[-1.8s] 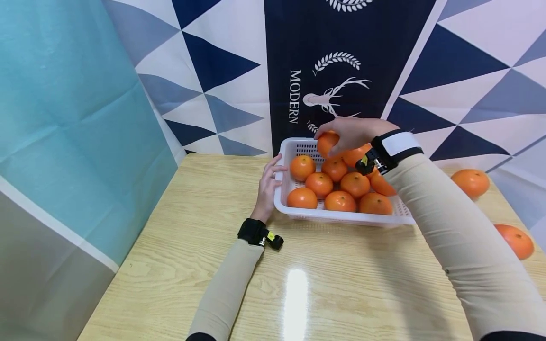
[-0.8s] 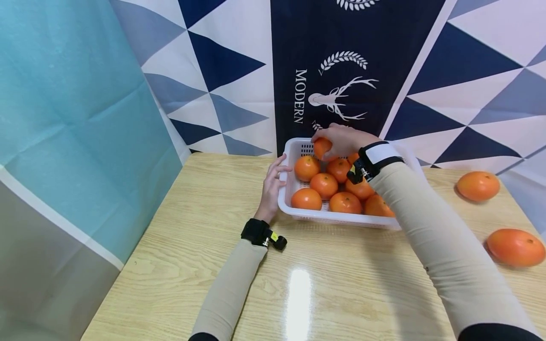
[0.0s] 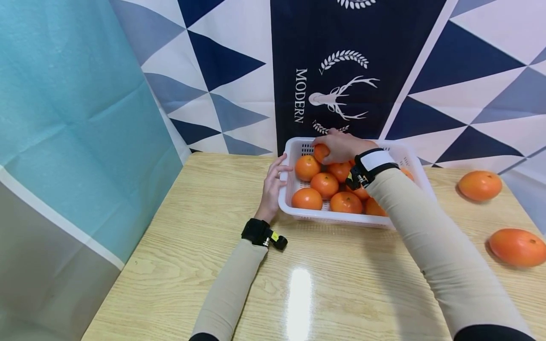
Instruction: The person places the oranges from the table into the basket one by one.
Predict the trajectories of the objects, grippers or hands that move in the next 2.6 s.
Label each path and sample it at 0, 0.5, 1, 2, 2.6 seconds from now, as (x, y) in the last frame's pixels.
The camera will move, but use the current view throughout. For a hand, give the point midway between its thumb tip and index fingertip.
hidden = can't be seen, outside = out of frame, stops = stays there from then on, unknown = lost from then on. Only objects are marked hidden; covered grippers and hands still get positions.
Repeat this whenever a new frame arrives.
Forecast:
right hand: (325, 154) (325, 153) (326, 149) (362, 140) (403, 143)

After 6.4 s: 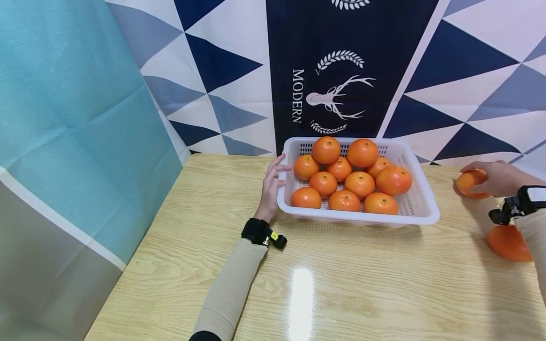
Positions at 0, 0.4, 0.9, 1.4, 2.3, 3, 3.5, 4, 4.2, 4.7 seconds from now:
orange: (474, 184) (480, 179) (482, 168) (484, 156) (427, 140) (398, 142) (393, 146) (394, 147) (394, 149) (392, 151)

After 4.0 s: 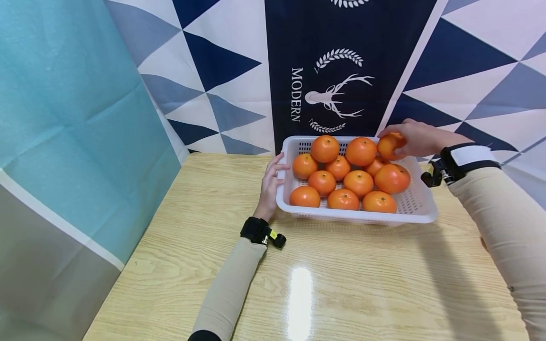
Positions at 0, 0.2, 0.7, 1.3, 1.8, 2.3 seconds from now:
right hand: (396, 149) (397, 150) (395, 152) (401, 144) (419, 149) (448, 168)

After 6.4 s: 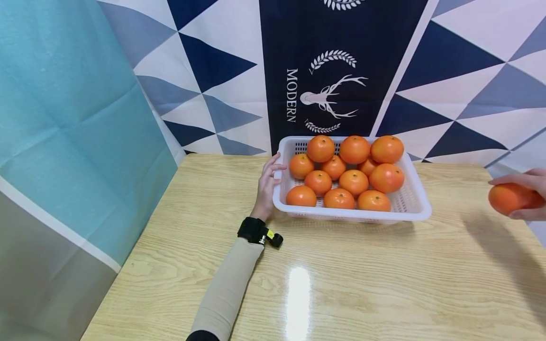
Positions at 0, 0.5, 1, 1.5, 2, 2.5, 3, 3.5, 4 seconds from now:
orange: hidden (483, 178) (430, 162) (392, 156) (348, 158) (339, 168) stops

